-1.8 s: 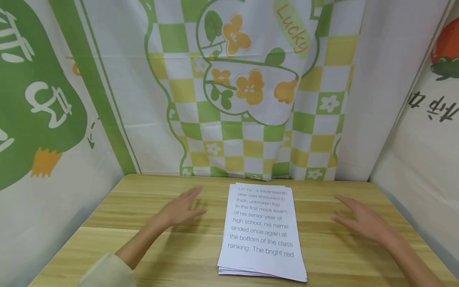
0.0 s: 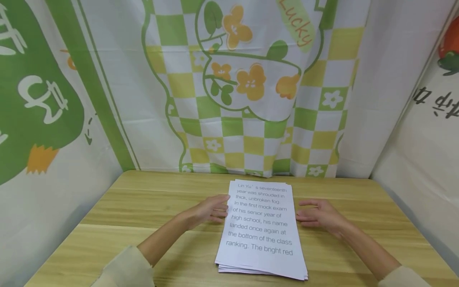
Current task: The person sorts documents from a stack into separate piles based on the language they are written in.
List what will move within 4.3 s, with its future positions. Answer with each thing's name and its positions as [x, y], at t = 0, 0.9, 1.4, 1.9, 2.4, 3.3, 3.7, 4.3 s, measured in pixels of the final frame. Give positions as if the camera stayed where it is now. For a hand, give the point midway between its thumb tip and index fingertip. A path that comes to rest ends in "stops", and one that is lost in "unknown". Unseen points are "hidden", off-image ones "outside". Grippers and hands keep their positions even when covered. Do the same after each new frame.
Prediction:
paper sheet with English text: [260, 222] [260, 223] [261, 223] [262, 222] [262, 221] [257, 220] [252, 216] [241, 212]
left hand: [222, 196] [225, 196] [225, 196] [222, 192] [225, 197] [221, 198] [217, 195] [205, 192]
right hand: [290, 207] [288, 208] [285, 207] [288, 202] [286, 204] [281, 204] [278, 200] [267, 196]

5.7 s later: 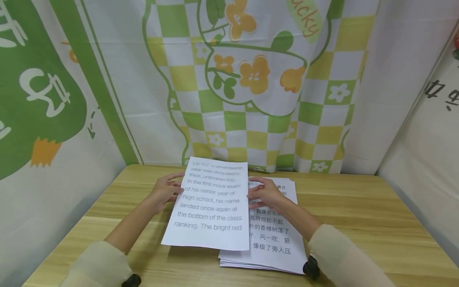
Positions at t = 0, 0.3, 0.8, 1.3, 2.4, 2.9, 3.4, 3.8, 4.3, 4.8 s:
paper sheet with English text: [213, 200] [201, 199] [187, 206] stops
paper sheet with Chinese text: [271, 225] [271, 225] [271, 225] [271, 225] [271, 225] [271, 225] [263, 217] stops
left hand: [179, 182] [169, 182] [158, 188] [161, 188] [212, 193] [218, 193] [222, 195] stops
right hand: [242, 186] [230, 189] [218, 195] [216, 193] [279, 193] [292, 196] [293, 198] stops

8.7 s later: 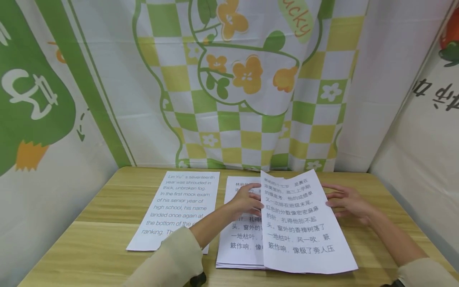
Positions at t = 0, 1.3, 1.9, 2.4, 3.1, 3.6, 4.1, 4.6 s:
paper sheet with Chinese text: [298, 218] [335, 217] stops
left hand: [255, 194] [294, 200] [300, 197] [299, 197] [283, 194] [258, 193] [239, 190] [225, 190]
right hand: [313, 192] [348, 192] [352, 194] [352, 196] [312, 190] [292, 191] [286, 193] [286, 193]

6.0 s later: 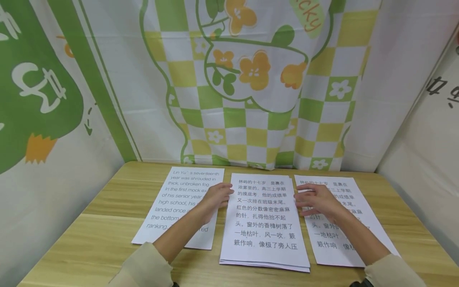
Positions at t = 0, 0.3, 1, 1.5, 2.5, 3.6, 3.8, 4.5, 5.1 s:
paper sheet with Chinese text: [263, 215] [263, 216] [263, 214] [266, 215] [268, 218] [288, 214] [294, 213] [310, 216] [326, 217]
left hand: [227, 188] [227, 187] [225, 185] [225, 184] [230, 191] [244, 186] [248, 188] [265, 190] [280, 192]
right hand: [288, 192] [288, 191] [288, 191] [287, 190] [287, 190] [305, 185] [311, 185] [323, 186] [339, 187]

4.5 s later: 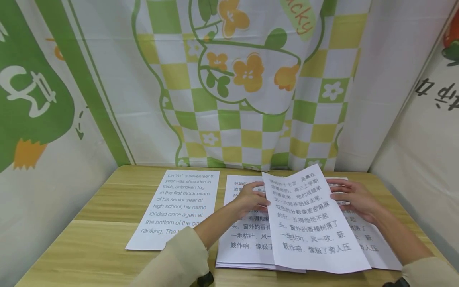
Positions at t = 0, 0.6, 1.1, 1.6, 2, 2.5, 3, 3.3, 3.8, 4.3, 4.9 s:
paper sheet with Chinese text: [306, 217] [321, 217] [333, 216] [337, 217] [338, 217] [337, 217] stops
left hand: [260, 192] [275, 193] [288, 198] [294, 199] [296, 199] [295, 199] [289, 195] [278, 192] [248, 184] [225, 180] [222, 181]
right hand: [318, 186] [334, 187] [348, 186] unknown

